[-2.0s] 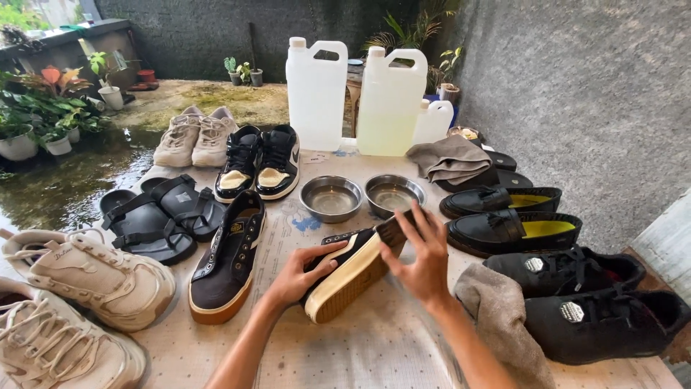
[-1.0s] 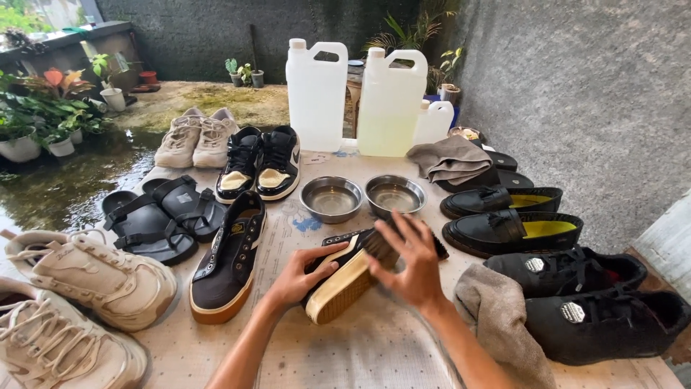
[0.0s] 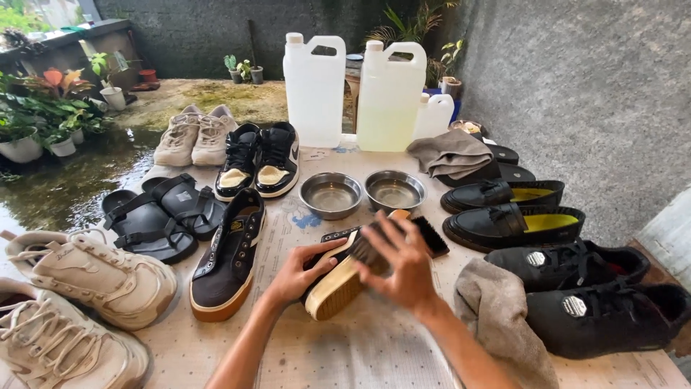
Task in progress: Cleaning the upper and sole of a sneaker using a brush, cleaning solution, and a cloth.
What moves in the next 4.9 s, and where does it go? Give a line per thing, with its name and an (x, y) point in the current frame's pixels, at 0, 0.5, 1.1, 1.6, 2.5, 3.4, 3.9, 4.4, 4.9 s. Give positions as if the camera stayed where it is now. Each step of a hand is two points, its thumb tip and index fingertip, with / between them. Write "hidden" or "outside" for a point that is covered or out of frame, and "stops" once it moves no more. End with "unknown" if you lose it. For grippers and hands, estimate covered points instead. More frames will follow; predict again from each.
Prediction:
black scrub brush with white and yellow bristles: (369, 246) (365, 250) (354, 266) (358, 263) (354, 266) (355, 261) (350, 272) (351, 268) (347, 272)
right hand: (355, 265)/(362, 231) (350, 270)/(360, 231) (341, 288)/(344, 246) (343, 288)/(345, 249) (343, 289)/(343, 248) (345, 283)/(352, 247) (341, 292)/(344, 251) (342, 288)/(347, 248) (346, 294)/(346, 251)

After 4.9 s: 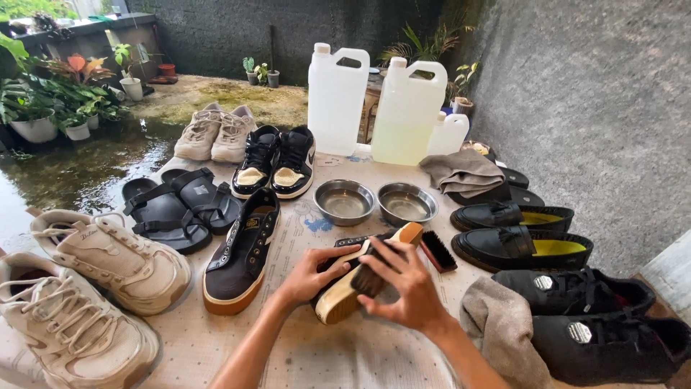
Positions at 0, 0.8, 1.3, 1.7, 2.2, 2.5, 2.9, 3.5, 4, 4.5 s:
black sneaker with cream and gum sole: (350, 277) (367, 269) (367, 270) (367, 270) (366, 270) (360, 275) (356, 275) (354, 275) (366, 261) (364, 270)
black scrub brush with white and yellow bristles: (370, 276) (400, 306) (418, 332) (388, 350) stops
grey wiping cloth: (502, 330) (502, 330) (502, 330) (491, 314) (502, 289) (412, 246) (395, 246) (385, 259) (361, 281) (434, 286)
left hand: (351, 266)/(360, 247) (352, 264)/(362, 247) (351, 264)/(362, 247) (352, 264)/(363, 247) (350, 264)/(362, 247) (351, 265)/(362, 248) (351, 265)/(362, 247) (347, 258)/(360, 245) (324, 238)/(354, 246) (347, 271)/(359, 236)
right hand: (357, 299)/(361, 257) (399, 323)/(419, 303) (413, 353)/(435, 319) (468, 348)/(479, 305) (518, 286)/(519, 265) (425, 255)/(417, 230) (387, 262)/(389, 228) (377, 279)/(368, 254) (361, 305)/(345, 283) (457, 262)/(454, 238)

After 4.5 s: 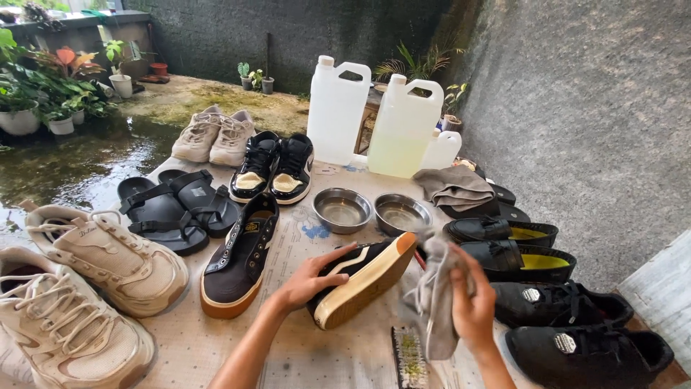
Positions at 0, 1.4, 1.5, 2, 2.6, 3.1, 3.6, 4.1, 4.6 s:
black sneaker with cream and gum sole: (363, 278) (366, 271) (365, 272) (359, 278) (349, 281) (363, 271) (358, 279) (355, 281) (352, 281)
grey wiping cloth: (434, 294) (339, 311) (338, 312) (428, 274) (369, 276) (334, 315) (425, 284) (406, 284) (396, 278)
left hand: (346, 278)/(358, 244) (343, 270)/(354, 243) (342, 270)/(354, 243) (346, 271)/(357, 245) (342, 267)/(353, 238) stops
right hand: (453, 272)/(450, 249) (318, 358)/(308, 343) (323, 354)/(312, 340) (444, 254)/(440, 235) (362, 294)/(355, 278) (338, 337)/(319, 325) (430, 266)/(428, 245) (404, 291)/(387, 245) (381, 274)/(383, 243)

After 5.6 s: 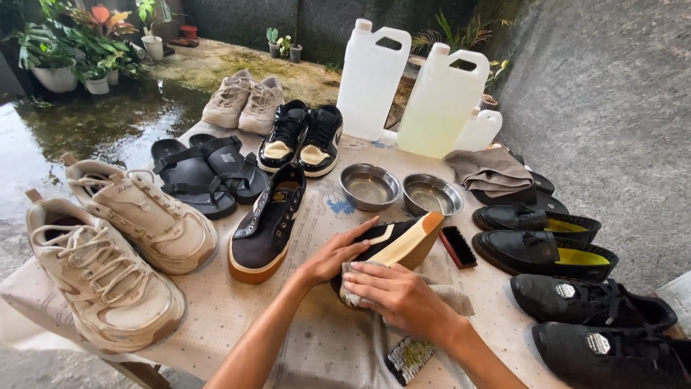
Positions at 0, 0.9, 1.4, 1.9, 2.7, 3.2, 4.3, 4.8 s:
grey wiping cloth: (389, 294) (386, 277) (393, 299) (452, 260) (392, 280) (375, 301) (398, 302) (439, 278)
right hand: (363, 298)/(343, 284) (375, 280)/(363, 263) (352, 314)/(344, 312) (430, 228)/(420, 216) (360, 287)/(350, 272) (363, 311)/(339, 302) (363, 294)/(341, 292) (427, 249)/(415, 233)

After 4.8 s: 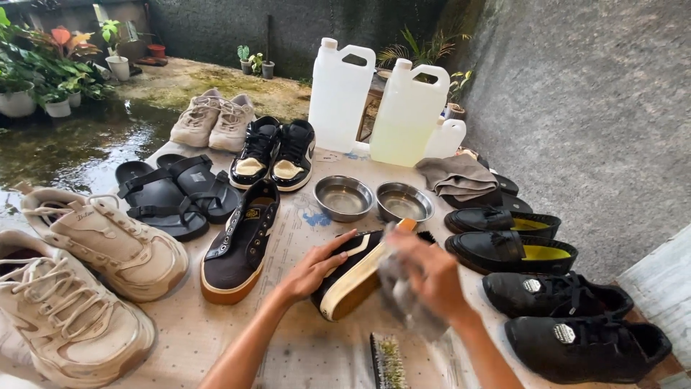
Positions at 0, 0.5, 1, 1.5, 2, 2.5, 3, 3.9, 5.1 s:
black sneaker with cream and gum sole: (356, 270) (359, 274) (357, 266) (367, 261) (364, 269) (364, 268) (367, 268) (389, 269) (376, 275)
black scrub brush with white and yellow bristles: (388, 362) (388, 362) (388, 362) (388, 362) (388, 362) (388, 362) (419, 293) (377, 173) (341, 192)
grey wiping cloth: (406, 283) (419, 274) (382, 281) (359, 317) (477, 303) (479, 310) stops
left hand: (346, 255)/(358, 231) (349, 261)/(363, 237) (348, 255)/(357, 231) (349, 256)/(359, 231) (348, 255)/(361, 231) (349, 255)/(361, 232) (350, 255)/(364, 233) (364, 278)/(392, 276) (351, 258)/(365, 246)
right hand: (400, 256)/(387, 241) (399, 242)/(396, 233) (364, 283)/(354, 272) (337, 327)/(320, 327) (462, 286)/(452, 263) (399, 374)/(404, 365) (436, 315)/(438, 287) (387, 159)/(376, 164) (333, 202)/(354, 181)

